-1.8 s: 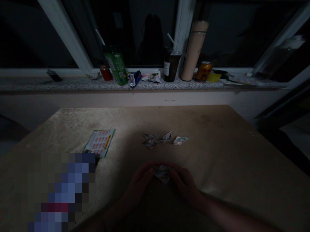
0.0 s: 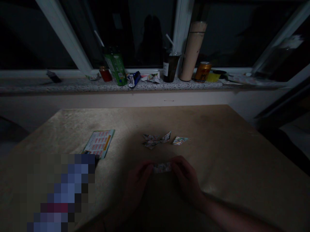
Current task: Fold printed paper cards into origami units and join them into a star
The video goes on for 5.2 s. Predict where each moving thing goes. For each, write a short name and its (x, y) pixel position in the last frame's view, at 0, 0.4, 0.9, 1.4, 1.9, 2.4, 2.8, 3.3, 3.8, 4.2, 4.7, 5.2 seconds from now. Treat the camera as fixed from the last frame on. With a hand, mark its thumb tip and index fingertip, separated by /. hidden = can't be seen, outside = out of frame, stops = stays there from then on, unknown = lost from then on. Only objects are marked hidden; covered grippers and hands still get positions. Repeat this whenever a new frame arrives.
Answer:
folded paper origami unit: (162, 168) (162, 162) (166, 148) (166, 146) (166, 145) (166, 144) (167, 145) (165, 147) stops
left hand: (151, 165)/(154, 164) (151, 169)/(152, 158) (155, 163)/(158, 148) (158, 156)/(160, 145) (159, 157)/(161, 146) (158, 157)/(161, 146) (158, 157)/(161, 145) (159, 167)/(165, 159) (142, 172)/(147, 159) (131, 178)/(131, 162) (117, 182)/(119, 166) (123, 181)/(123, 173)
right hand: (173, 164)/(170, 164) (173, 161)/(171, 162) (176, 149)/(176, 148) (175, 146)/(174, 147) (175, 146)/(173, 145) (175, 146)/(174, 144) (176, 145)/(175, 143) (172, 158)/(167, 156) (149, 176)/(142, 162) (133, 178)/(125, 165) (120, 173)/(110, 170) (109, 164)/(101, 150)

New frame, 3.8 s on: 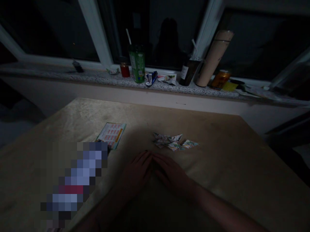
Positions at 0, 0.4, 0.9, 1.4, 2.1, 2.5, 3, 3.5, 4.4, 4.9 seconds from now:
printed paper card: (111, 135) (111, 135) (111, 135) (112, 137) (114, 138) (114, 138) (115, 140) (129, 152) (153, 175) (169, 182)
left hand: (149, 167)/(155, 156) (138, 172)/(140, 157) (125, 173)/(128, 159) (130, 173)/(131, 165) unknown
right hand: (157, 172)/(151, 158) (142, 172)/(135, 158) (129, 165)/(120, 160) (119, 154)/(113, 141) (122, 152)/(117, 149) (121, 150)/(117, 149) (123, 154)/(118, 152) (141, 168)/(134, 167) (166, 198)/(159, 193) (184, 206)/(175, 202)

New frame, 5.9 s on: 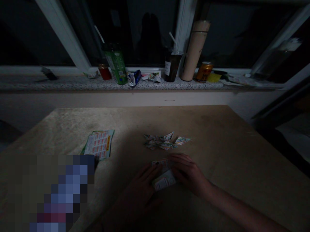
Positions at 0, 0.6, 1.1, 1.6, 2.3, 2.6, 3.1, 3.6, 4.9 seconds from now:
left hand: (161, 201)/(164, 179) (161, 194)/(168, 174) (170, 221)/(174, 183) (172, 219)/(174, 181) (167, 211)/(172, 179) (167, 211)/(173, 178) (167, 212)/(172, 177) (169, 212)/(172, 176) (171, 221)/(175, 181)
right hand: (174, 170)/(167, 168) (172, 166)/(167, 164) (172, 167)/(167, 164) (172, 169)/(167, 160) (170, 171)/(164, 166) (170, 171)/(164, 166) (170, 171)/(163, 166) (170, 171)/(164, 167) (177, 172)/(170, 164)

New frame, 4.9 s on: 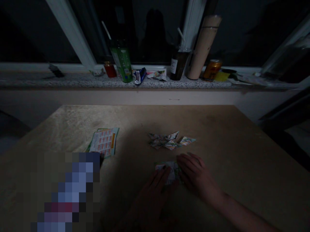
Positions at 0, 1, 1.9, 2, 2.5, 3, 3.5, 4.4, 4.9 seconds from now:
left hand: (175, 221)/(180, 181) (176, 217)/(177, 183) (179, 222)/(169, 187) (180, 224)/(171, 188) (180, 224)/(170, 186) (178, 223)/(168, 187) (178, 222)/(169, 187) (171, 206)/(164, 178) (168, 191)/(170, 169)
right hand: (182, 172)/(175, 163) (185, 205)/(176, 184) (179, 205)/(169, 186) (179, 206)/(168, 186) (175, 205)/(167, 186) (182, 199)/(175, 182) (187, 200)/(179, 184) (182, 213)/(175, 202) (180, 219)/(168, 207)

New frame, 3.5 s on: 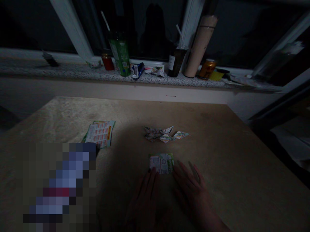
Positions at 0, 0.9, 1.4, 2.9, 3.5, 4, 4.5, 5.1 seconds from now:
printed paper card: (161, 164) (162, 166) (165, 166) (164, 168) (164, 170) (164, 163) stops
left hand: (168, 206)/(161, 175) (163, 193)/(157, 168) (161, 179)/(164, 160) (160, 181)/(163, 164) (160, 207)/(164, 167) (156, 199)/(159, 165) (158, 193)/(163, 165) (165, 202)/(168, 167)
right hand: (178, 187)/(171, 173) (172, 197)/(166, 189) (170, 203)/(160, 193) (171, 181)/(163, 174) (171, 181)/(166, 173) (169, 159)/(170, 159) (167, 159)/(168, 157) (166, 158)/(168, 155)

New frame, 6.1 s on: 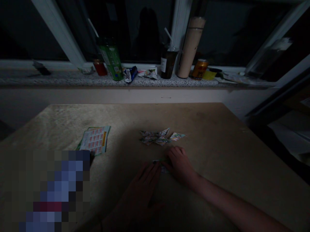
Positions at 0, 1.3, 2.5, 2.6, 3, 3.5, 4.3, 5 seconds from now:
left hand: (162, 203)/(164, 169) (166, 210)/(164, 170) (165, 212)/(165, 171) (165, 211)/(166, 171) (166, 210)/(166, 172) (160, 206)/(162, 174) (156, 198)/(161, 173) (155, 206)/(159, 177)
right hand: (162, 160)/(166, 159) (169, 181)/(161, 168) (173, 187)/(167, 173) (172, 188)/(165, 174) stops

